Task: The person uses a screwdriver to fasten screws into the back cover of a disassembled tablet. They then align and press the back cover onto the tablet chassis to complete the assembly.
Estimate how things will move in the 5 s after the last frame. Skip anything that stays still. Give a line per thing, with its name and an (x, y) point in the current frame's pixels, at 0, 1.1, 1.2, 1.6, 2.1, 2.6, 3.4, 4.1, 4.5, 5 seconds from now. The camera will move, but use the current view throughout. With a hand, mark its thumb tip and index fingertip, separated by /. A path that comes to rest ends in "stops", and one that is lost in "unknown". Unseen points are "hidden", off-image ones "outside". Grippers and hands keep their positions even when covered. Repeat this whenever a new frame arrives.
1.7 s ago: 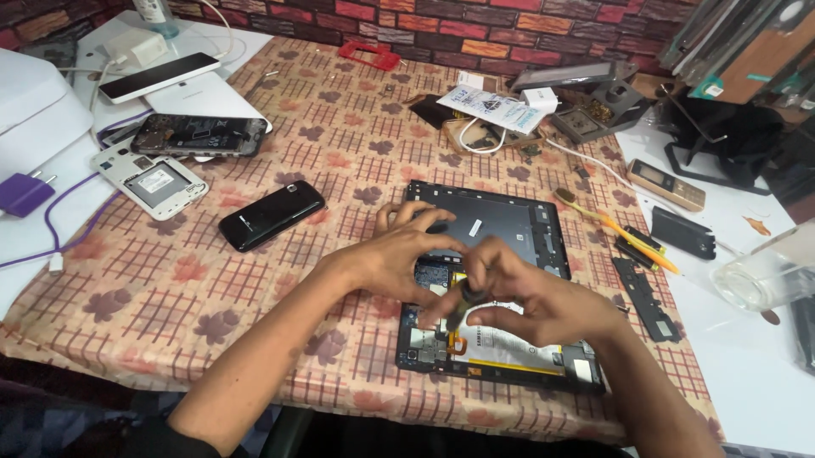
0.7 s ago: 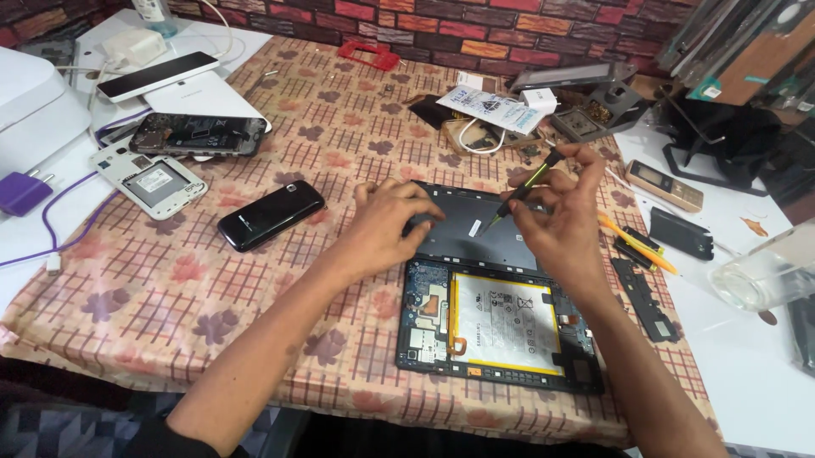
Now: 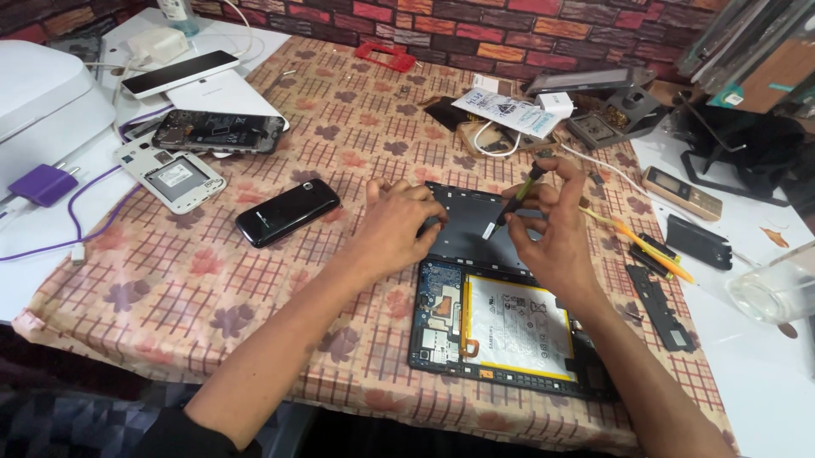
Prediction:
black and green screwdriver: (520, 195) (527, 192) (528, 192) (527, 192) (521, 196) (517, 199) (512, 200) (531, 199) (546, 196) (524, 237)
left hand: (434, 231)/(440, 223) (434, 231)/(437, 228) (434, 232)/(438, 228) (438, 235)/(443, 229) (457, 254)/(457, 246) (454, 254)/(455, 249) (453, 259)/(458, 254) (466, 260)/(469, 244) (465, 266)/(471, 254) (460, 287)/(466, 272)
right hand: (512, 216)/(542, 164) (516, 211)/(557, 160) (515, 212)/(555, 160) (515, 212)/(557, 160) (501, 215)/(558, 163) (500, 219)/(555, 166) (493, 227)/(544, 168) (513, 222)/(570, 166) (524, 215)/(589, 153) (506, 262)/(561, 197)

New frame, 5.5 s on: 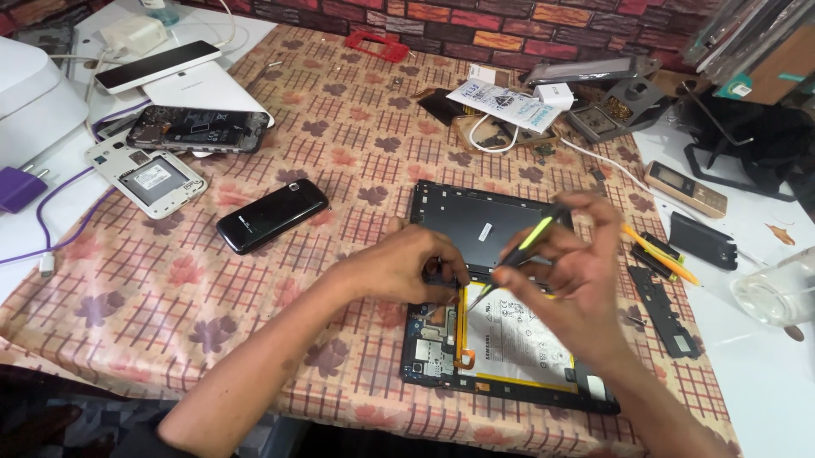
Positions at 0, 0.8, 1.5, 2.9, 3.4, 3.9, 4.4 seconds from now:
black and green screwdriver: (521, 251) (444, 280) (442, 280) (455, 277) (514, 254) stops
left hand: (451, 304)/(460, 285) (433, 307)/(444, 288) (436, 308)/(436, 285) (429, 306)/(444, 278) (418, 333)/(443, 317) (432, 325)/(448, 310) (433, 319)/(450, 305)
right hand: (503, 272)/(564, 199) (432, 307)/(466, 235) (429, 307)/(464, 234) (442, 311)/(478, 241) (495, 274)/(561, 213) (496, 274)/(561, 217) (501, 273)/(569, 213)

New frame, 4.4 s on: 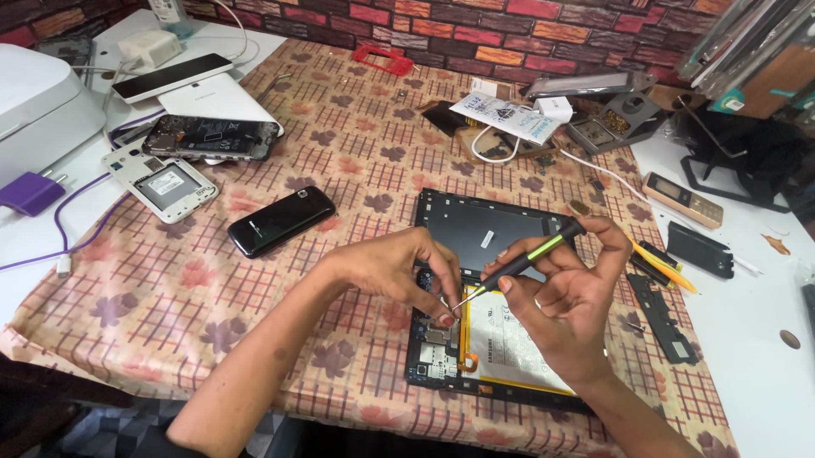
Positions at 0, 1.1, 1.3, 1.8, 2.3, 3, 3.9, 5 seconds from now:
black and green screwdriver: (522, 262) (521, 266) (491, 276) (459, 291) (445, 305) (452, 308) (463, 296) (463, 305)
left hand: (439, 324)/(457, 311) (433, 332)/(454, 311) (418, 317)/(440, 302) (412, 325)/(428, 311) (408, 323)/(420, 311) (402, 319)/(428, 309) (407, 324)/(425, 313) (408, 325)/(429, 312)
right hand: (507, 280)/(573, 223) (501, 287)/(569, 227) (480, 300)/(533, 238) (448, 321)/(484, 260) (446, 320)/(455, 278) (456, 330)/(468, 296) (444, 323)/(486, 275) (430, 328)/(487, 278)

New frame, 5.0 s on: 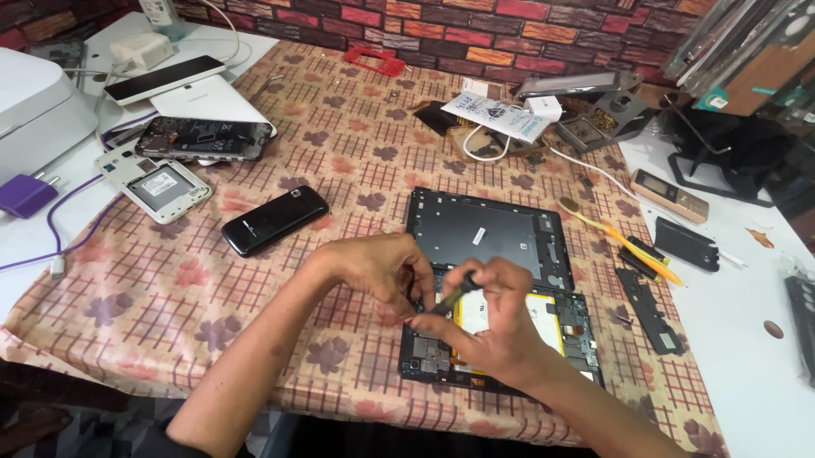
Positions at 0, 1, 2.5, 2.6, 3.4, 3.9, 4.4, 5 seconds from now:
black and green screwdriver: (452, 298) (449, 288) (671, 289) (667, 294) (677, 291) (658, 296) (668, 292) (671, 283)
open tablet chassis with exposed battery: (499, 332) (499, 332) (499, 332) (499, 332) (486, 338) (485, 335) (464, 335) (461, 335)
narrow black plastic cover piece: (648, 310) (648, 310) (648, 310) (656, 312) (668, 319) (670, 317) stops
left hand: (399, 320)/(421, 307) (411, 310)/(421, 304) (458, 307)/(449, 287) (461, 339)/(451, 302) (470, 335)/(435, 320) (493, 371)/(501, 328) (491, 356)/(491, 317) (496, 394)/(530, 332)
right hand: (421, 322)/(476, 271) (432, 313)/(468, 258) (636, 320)/(668, 301) (637, 324)/(664, 302) (645, 322)/(666, 280) (648, 325)/(660, 275) (650, 325)/(659, 277) (650, 316)/(664, 306)

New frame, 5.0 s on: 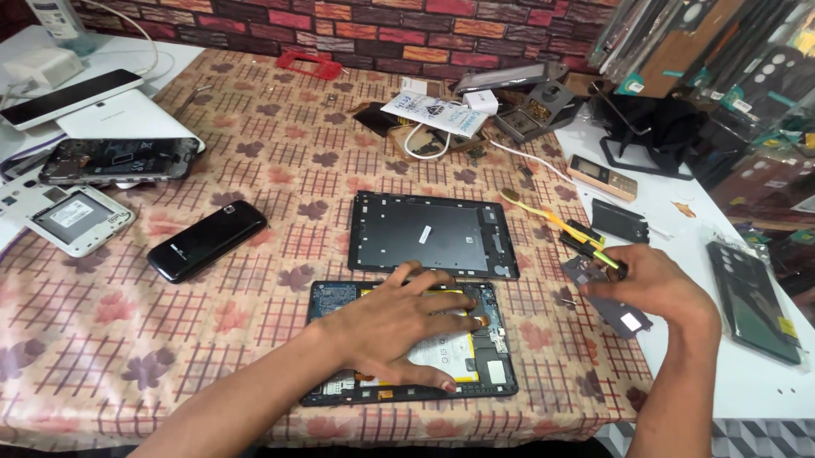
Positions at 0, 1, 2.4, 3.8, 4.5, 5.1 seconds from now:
black and green screwdriver: (606, 260) (517, 276) (513, 277) (494, 224) (506, 231) (502, 233)
narrow black plastic cover piece: (607, 296) (497, 339) (492, 348) (491, 339) stops
left hand: (448, 392)/(478, 325) (450, 381)/(475, 332) (484, 381)/(472, 333) (456, 217)/(439, 216) (456, 301)/(460, 295) (456, 302)/(457, 299)
right hand: (590, 293)/(603, 282) (496, 319)/(507, 306) (527, 295)/(501, 233) (486, 242)/(520, 192) (496, 251)/(529, 191) (492, 250)/(525, 192)

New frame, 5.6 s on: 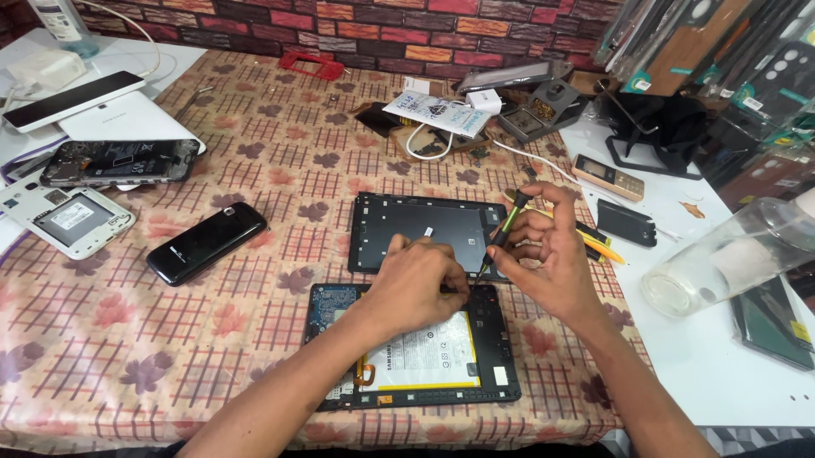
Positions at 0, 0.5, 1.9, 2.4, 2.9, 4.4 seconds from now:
black and green screwdriver: (503, 230) (504, 231) (504, 240) (491, 251) (504, 242) (495, 238)
left hand: (456, 303)/(457, 298) (463, 304)/(461, 293) (470, 316)/(460, 288) (469, 317)/(457, 289) (471, 316)/(458, 288) (461, 301)/(456, 284)
right hand: (493, 252)/(524, 192) (495, 253)/(525, 192) (484, 249)/(531, 204) (490, 265)/(505, 226) (485, 252)/(526, 209) (483, 257)/(518, 203)

